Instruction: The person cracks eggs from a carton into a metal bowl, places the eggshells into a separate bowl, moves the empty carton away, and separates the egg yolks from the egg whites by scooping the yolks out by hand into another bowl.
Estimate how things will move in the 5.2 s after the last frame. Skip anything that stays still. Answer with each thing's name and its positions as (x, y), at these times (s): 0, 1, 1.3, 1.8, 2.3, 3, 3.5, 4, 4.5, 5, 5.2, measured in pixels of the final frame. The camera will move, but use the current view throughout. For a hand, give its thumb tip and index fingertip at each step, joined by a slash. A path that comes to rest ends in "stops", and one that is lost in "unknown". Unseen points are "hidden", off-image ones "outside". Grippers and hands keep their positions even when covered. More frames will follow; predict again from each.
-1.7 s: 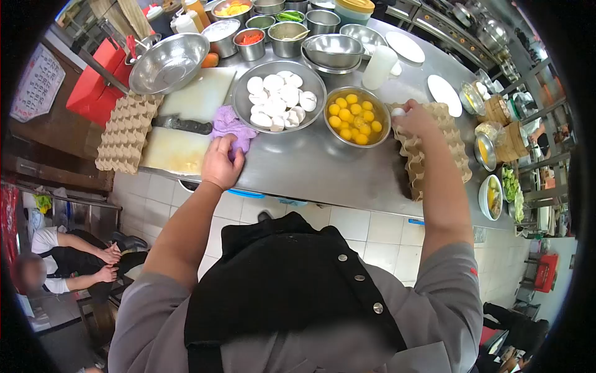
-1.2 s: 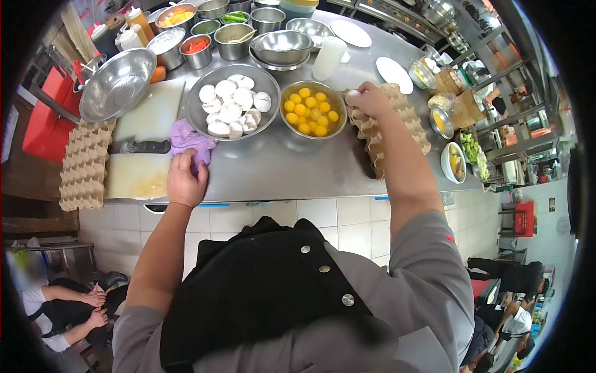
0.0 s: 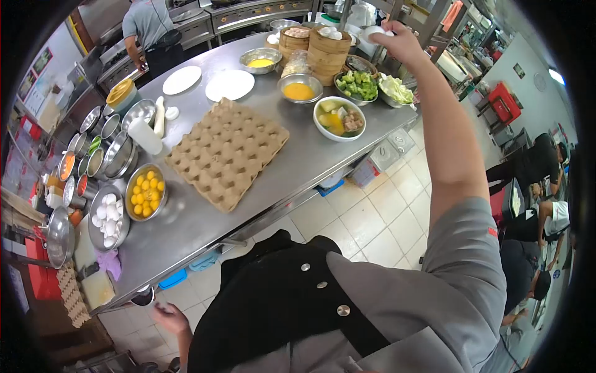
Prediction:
whole white egg: (373, 34) (358, 29) (348, 32) hidden hidden hidden hidden hidden hidden hidden hidden
cardboard egg tray: (227, 152) (227, 152) (227, 152) (227, 152) (227, 152) (220, 154) (212, 140) (41, 163) (75, 330) (63, 320) (63, 304)
left hand: (166, 304)/(154, 301) (255, 266)/(245, 269) (285, 267)/(275, 274) (355, 312)/(352, 321) (321, 295)/(314, 305) (330, 333)/(333, 337) (323, 341)/(325, 344) (196, 354)/(197, 351) (94, 358)/(94, 351) (74, 343)/(76, 337) (69, 324)/(74, 321)
right hand: (370, 36)/(381, 30) (356, 32)/(363, 29) (348, 35)/(352, 30) (327, 34)/(330, 30) (350, 6)/(348, 4) (258, 172)/(236, 165) (238, 146)/(216, 135) (73, 182)/(49, 185) (89, 319)/(84, 327) (67, 250)/(65, 248) (63, 257)/(61, 256)

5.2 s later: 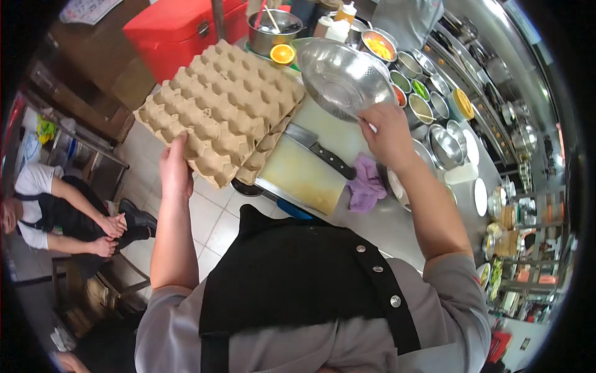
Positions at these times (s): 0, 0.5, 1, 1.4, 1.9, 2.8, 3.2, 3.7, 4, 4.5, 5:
cardboard egg tray: (221, 110) (235, 102) (243, 105) stops
large steel colander: (346, 79) (354, 121) stops
small steel bowl: hidden (478, 143) (463, 135) (454, 141) (490, 195) (460, 232) stops
white eggshell: hidden hidden hidden hidden hidden (415, 160) (428, 158) hidden hidden hidden hidden
white eggshell: hidden hidden hidden hidden hidden hidden hidden hidden hidden (428, 168) (439, 179)
left hand: (181, 134)/(189, 137) (186, 128)/(185, 141) (182, 196)/(183, 200) (208, 243)/(203, 244) (260, 203)/(260, 207) (411, 166)/(416, 152) (429, 161)/(425, 151) (424, 181)/(417, 164) (422, 181)/(426, 165) (425, 178)/(430, 163) (436, 192)/(442, 172)
right hand: (364, 126)/(361, 118) (364, 178)/(366, 166) (461, 146)/(461, 146) (465, 139)/(467, 134) (498, 209)/(494, 216) (464, 253)/(456, 255) (471, 256)/(465, 257) (447, 254)/(447, 254) (441, 259)/(440, 259) (437, 259)/(438, 258) (446, 227)/(448, 219)

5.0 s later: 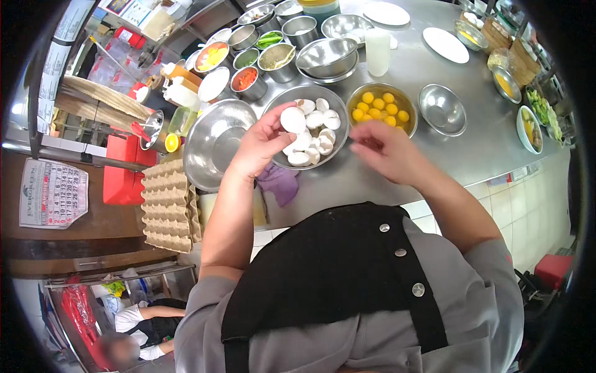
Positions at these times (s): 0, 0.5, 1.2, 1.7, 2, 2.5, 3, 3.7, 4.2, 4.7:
white eggshell half: hidden hidden hidden hidden (293, 136) (300, 133) (313, 111) (331, 113) (293, 128) (298, 133)
white eggshell: hidden hidden hidden hidden hidden hidden (281, 133) (291, 126) hidden hidden
left hand: (297, 137)/(297, 104) (297, 146)/(288, 138) (300, 164)/(289, 158) (299, 150)/(294, 136) (296, 147)/(286, 131) (290, 134)/(288, 127) (284, 141)/(276, 133) (296, 138)/(289, 124) (287, 132)/(289, 121) (288, 130)/(292, 124)
right hand: (356, 151)/(354, 139) (338, 145)/(335, 140) (337, 148)/(336, 144) (331, 135)/(330, 129) (326, 142)/(321, 121) (304, 144)/(297, 121) (313, 113)/(314, 104) (332, 119)/(334, 105) (299, 145)/(291, 115) (302, 146)/(291, 124)

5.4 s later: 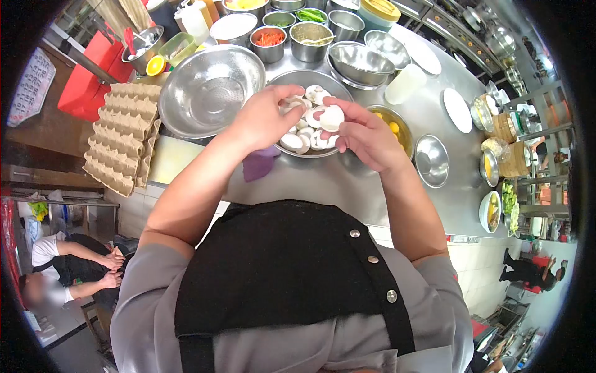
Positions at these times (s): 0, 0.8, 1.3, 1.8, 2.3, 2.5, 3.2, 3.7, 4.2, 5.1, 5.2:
large steel colander: (212, 91) (212, 91) (212, 91) (212, 91) (212, 91) (212, 91) (213, 90) (291, 85) (315, 99) (305, 91) (305, 91)
white eggshell half: (331, 118) (321, 116) (315, 115) (312, 116) (305, 119) (308, 123) (405, 141) (466, 166) (469, 159) (414, 171) (406, 175)
left hand: (302, 108)/(297, 95) (313, 117)/(303, 124) (309, 108)/(308, 111) (301, 103)/(307, 112) (295, 105)/(304, 114) (299, 106)/(305, 124) (207, 144)/(199, 131) (244, 137)/(248, 125) (275, 144)/(282, 124) (280, 163)/(273, 167) (279, 163)/(272, 167)
right hand: (340, 126)/(324, 102) (324, 131)/(320, 106) (325, 119)/(324, 106) (327, 116)/(323, 113) (319, 133)/(312, 108) (316, 139)/(309, 107) (398, 150)/(406, 129) (458, 173)/(470, 158) (467, 166)/(470, 142) (415, 179)/(417, 160) (408, 183)/(409, 166)

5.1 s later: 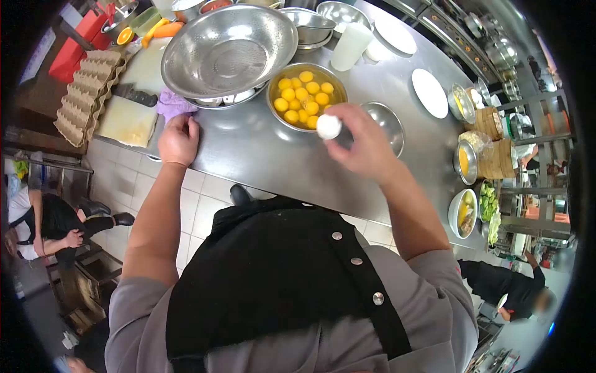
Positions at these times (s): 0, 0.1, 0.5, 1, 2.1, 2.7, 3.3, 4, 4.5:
white eggshell half: (329, 126) (319, 131) (317, 134) (330, 152) (303, 139) (303, 137) (319, 116) (351, 82) (402, 40)
right hand: (332, 138)/(332, 112) (323, 143)/(321, 119) (322, 146)/(318, 122) (336, 164)/(331, 140) (316, 144)/(298, 132) (314, 144)/(303, 126) (325, 132)/(321, 104) (353, 101)/(353, 67) (408, 65)/(406, 27)

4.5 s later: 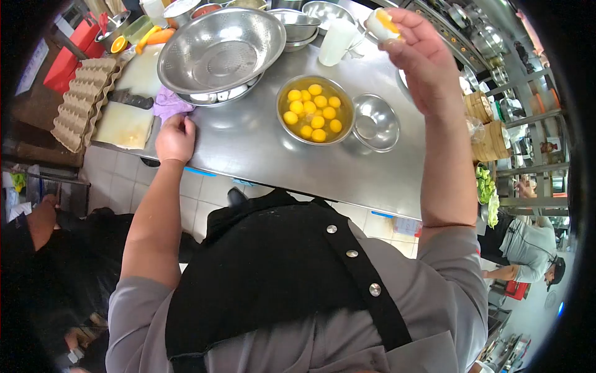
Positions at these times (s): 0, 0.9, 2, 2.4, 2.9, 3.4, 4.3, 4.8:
white eggshell half: (383, 25) (399, 104) (307, 66) stops
right hand: (391, 47)/(386, 15) (396, 115)/(401, 95) (301, 71)/(317, 65) (323, 115)/(317, 105) (319, 132)/(310, 124) (325, 97)/(325, 101) (369, 92)/(377, 101) (326, 138)/(313, 131)

